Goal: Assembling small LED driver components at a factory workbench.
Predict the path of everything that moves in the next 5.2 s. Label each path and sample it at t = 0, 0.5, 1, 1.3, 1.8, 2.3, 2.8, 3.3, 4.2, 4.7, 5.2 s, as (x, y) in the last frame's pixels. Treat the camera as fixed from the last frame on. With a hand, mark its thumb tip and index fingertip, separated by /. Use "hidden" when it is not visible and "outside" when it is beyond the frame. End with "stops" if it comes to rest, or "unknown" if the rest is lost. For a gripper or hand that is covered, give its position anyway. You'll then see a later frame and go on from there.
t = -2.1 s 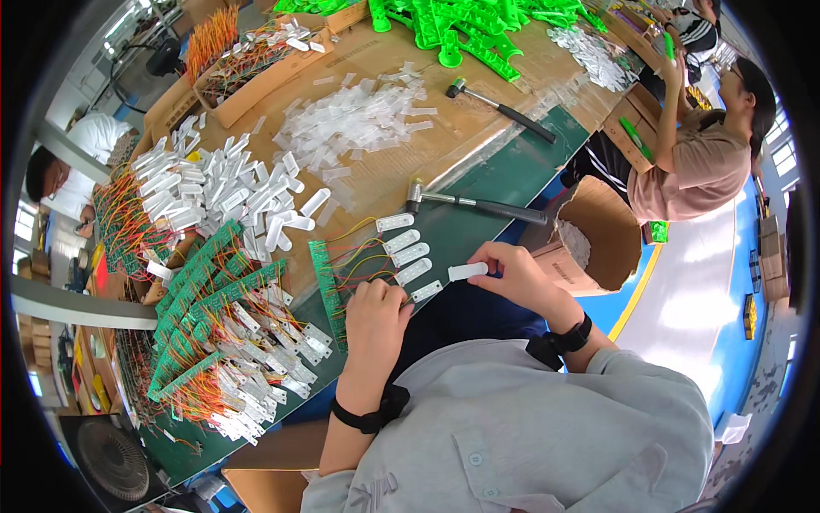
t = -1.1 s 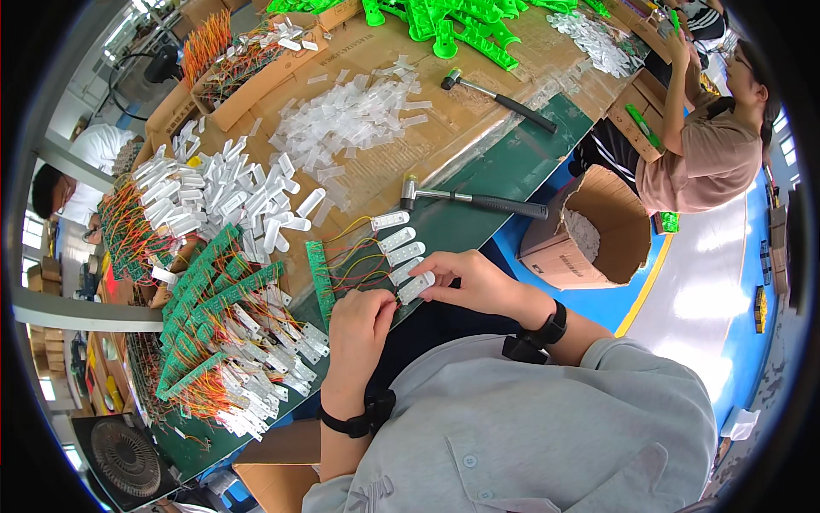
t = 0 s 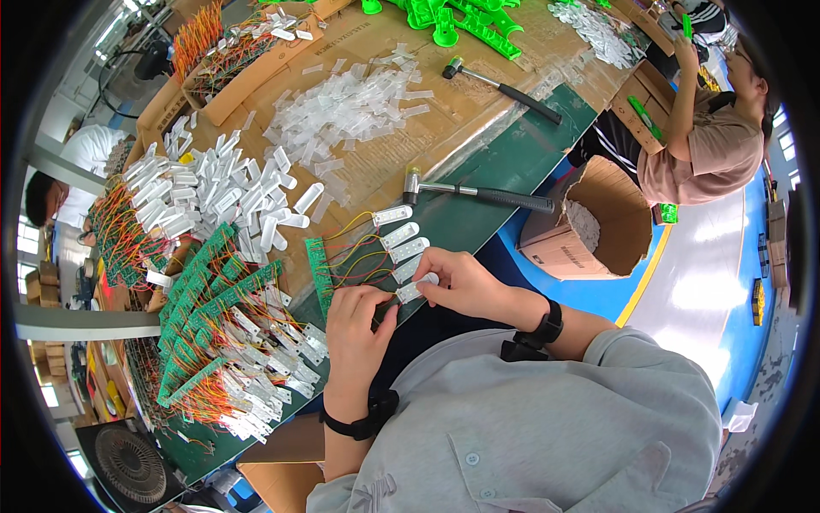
translucent plastic cover: hidden hidden hidden hidden hidden hidden (376, 126) (419, 293) stops
left hand: (391, 310)/(386, 300) (392, 318)/(379, 299) (392, 320)/(382, 300) (384, 311)/(379, 297) (359, 315)/(353, 311) (363, 320)/(357, 318) unknown
right hand: (418, 288)/(419, 281) (409, 295)/(409, 285) (407, 300)/(408, 289) (430, 286)/(428, 280) (392, 136)/(389, 129) (366, 141)/(365, 129) (377, 136)/(370, 123) (434, 298)/(438, 288) (435, 305)/(434, 296) stops

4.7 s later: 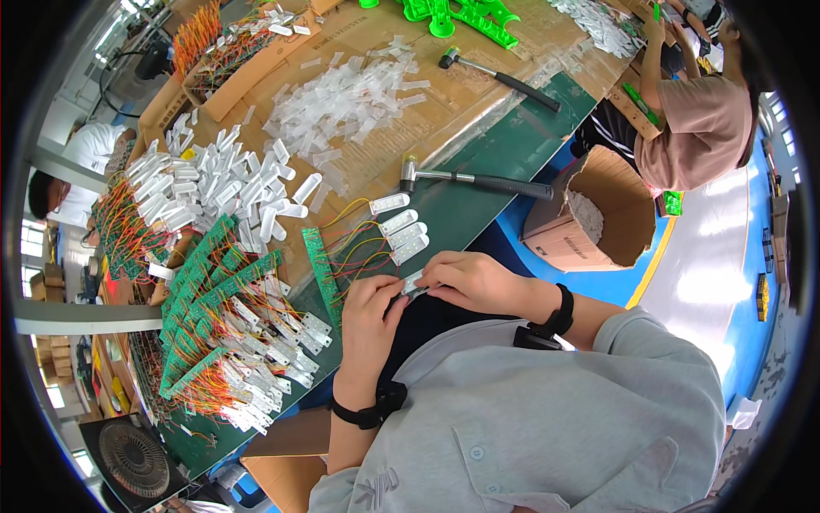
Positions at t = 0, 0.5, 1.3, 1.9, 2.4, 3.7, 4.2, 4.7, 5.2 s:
steel mallet with dark grip: (475, 180) (475, 180) (475, 180) (475, 180) (475, 180) (479, 278) (467, 300) (461, 291) (496, 172)
left hand: (406, 300)/(400, 284) (408, 301)/(388, 265) (409, 303)/(391, 270) (410, 301)/(398, 281) (410, 302)/(404, 287) (409, 299)/(406, 285) (412, 300)/(392, 276) (417, 302)/(387, 273) (414, 303)/(401, 284)
right hand: (431, 295)/(431, 285) (430, 292)/(430, 281) (425, 288)/(419, 277) (427, 288)/(418, 277) (426, 287)/(419, 278) (467, 279)/(455, 256) (445, 295)/(427, 277) (444, 292)/(428, 273) (471, 163)/(467, 154)

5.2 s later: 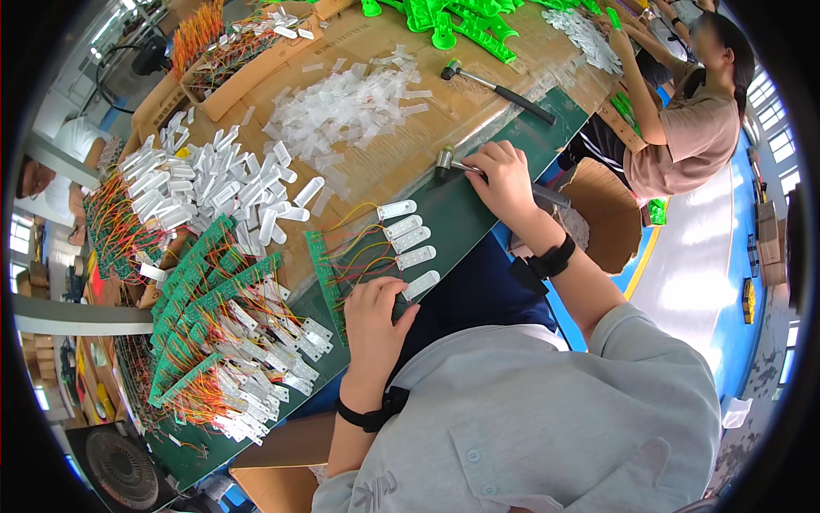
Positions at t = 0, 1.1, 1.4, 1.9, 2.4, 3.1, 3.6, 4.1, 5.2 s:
white oblong LED housing: (420, 285) (431, 309) (421, 314) (406, 324) stops
white oblong LED housing: (415, 256) (415, 256) (415, 256) (415, 256) (411, 263) (412, 276) stops
translucent plastic cover: (420, 285) (431, 307) hidden hidden hidden hidden hidden hidden hidden
translucent plastic cover: hidden (351, 159) (388, 229) (417, 292) (413, 286) (413, 298) (410, 281) stops
left hand: (414, 309)/(402, 289) (422, 320)/(417, 305) (415, 309)/(412, 300) (395, 289)/(396, 279) (391, 287)/(391, 277) (395, 307)/(395, 284) (405, 305)/(389, 270) (407, 304)/(391, 271) (407, 305)/(396, 287)
right hand: (470, 172)/(467, 163) (363, 160)/(364, 151) (403, 235)/(402, 220) (432, 296)/(426, 281) (426, 293)/(422, 277) (428, 307)/(420, 289) (426, 290)/(422, 273) (421, 289)/(418, 276) (422, 284)/(417, 273)

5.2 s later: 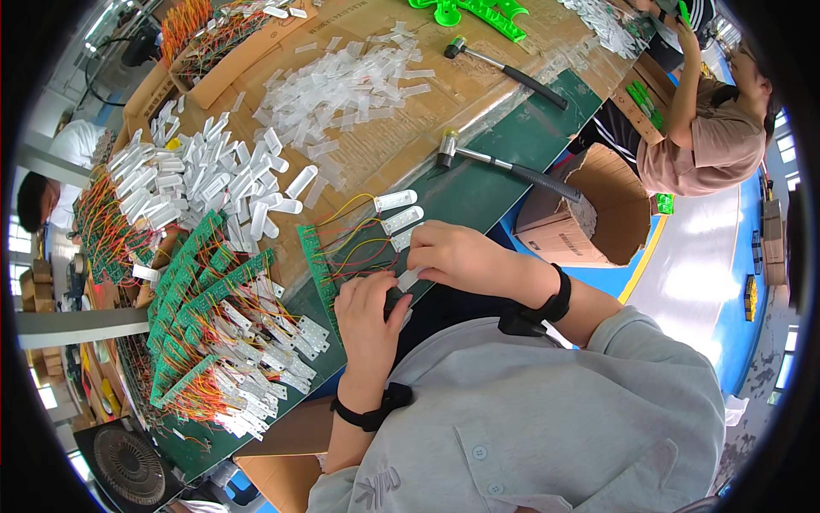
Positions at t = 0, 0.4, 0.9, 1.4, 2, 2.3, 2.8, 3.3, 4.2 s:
steel mallet with dark grip: (510, 167) (510, 167) (498, 178) (494, 259) (476, 281) (478, 271) (521, 173) stops
white oblong LED housing: (413, 276) (414, 272) (415, 272) (415, 273) (410, 279) (409, 279) (413, 273) (412, 274) (428, 284)
translucent plastic cover: (410, 278) (414, 272) (414, 273) (415, 274) (410, 278) (408, 280) (413, 273) (412, 274) (428, 284)
left hand: (407, 300)/(395, 282) (407, 298)/(399, 284) (408, 297)/(403, 284) (407, 298)/(401, 282) (411, 299)/(385, 272) (413, 299)/(387, 271) (398, 285)/(393, 280) (407, 289)/(397, 281) (423, 259)/(420, 237)
right hand: (423, 279)/(417, 268) (446, 193)/(449, 178) (466, 169)/(468, 158) (451, 263)/(438, 237) (430, 289)/(414, 264) (433, 275)/(418, 251) (458, 133)/(448, 120) (386, 118)/(393, 113) (385, 123)/(397, 117)

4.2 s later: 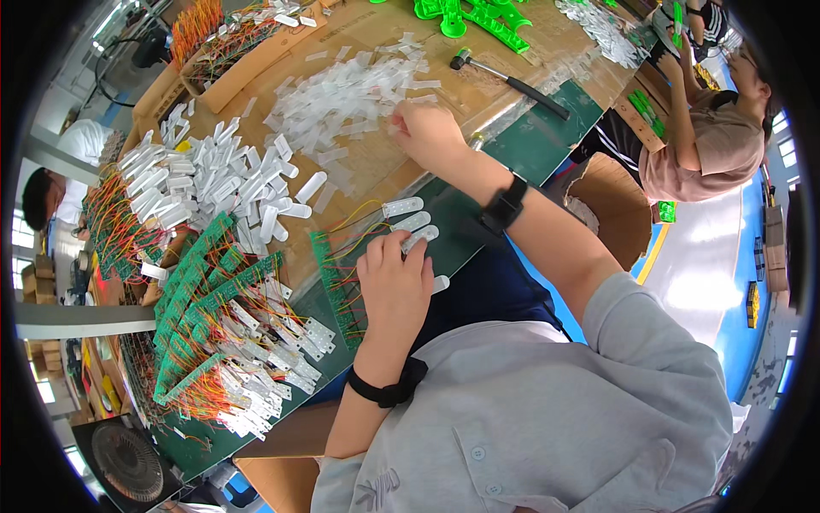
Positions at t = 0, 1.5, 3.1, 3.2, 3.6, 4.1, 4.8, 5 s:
steel mallet with dark grip: (523, 180) (523, 180) (523, 180) (523, 180) (523, 180) (524, 183) (494, 256) (494, 262)
white oblong LED housing: (422, 237) (413, 259) stops
translucent plastic cover: (388, 126) (413, 260) stops
left hand: (428, 264)/(424, 243) (400, 282)/(392, 253) (403, 282)/(393, 254) (403, 282)/(397, 257) (403, 281)/(401, 265) stops
right hand: (392, 133)/(403, 127) (424, 271)/(427, 261) (429, 268)/(419, 262) (431, 268)/(420, 262) (428, 268)/(421, 262) (483, 164)/(489, 150) (450, 252)/(447, 239) (456, 256)/(455, 242)

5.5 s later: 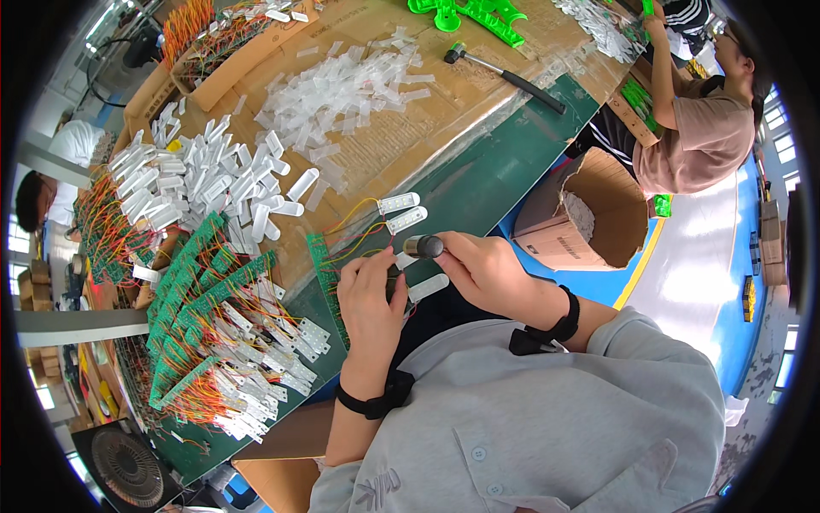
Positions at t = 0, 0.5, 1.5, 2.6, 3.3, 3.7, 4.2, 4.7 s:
steel mallet with dark grip: (480, 263) (471, 270) (511, 174) stops
white oblong LED housing: (407, 219) (407, 219) (407, 219) (403, 220) (406, 240) stops
left hand: (399, 279)/(390, 257) (399, 281)/(374, 251) (402, 286)/(398, 260) (401, 269)/(395, 256) (395, 260)/(392, 240) (396, 264)/(391, 234) stops
right hand: (435, 258)/(436, 245) (421, 274)/(424, 258) (395, 105)/(400, 95) (414, 242)/(417, 231) (417, 256)/(419, 247) (416, 254)/(422, 247) (414, 249)/(403, 239) (414, 249)/(406, 239)

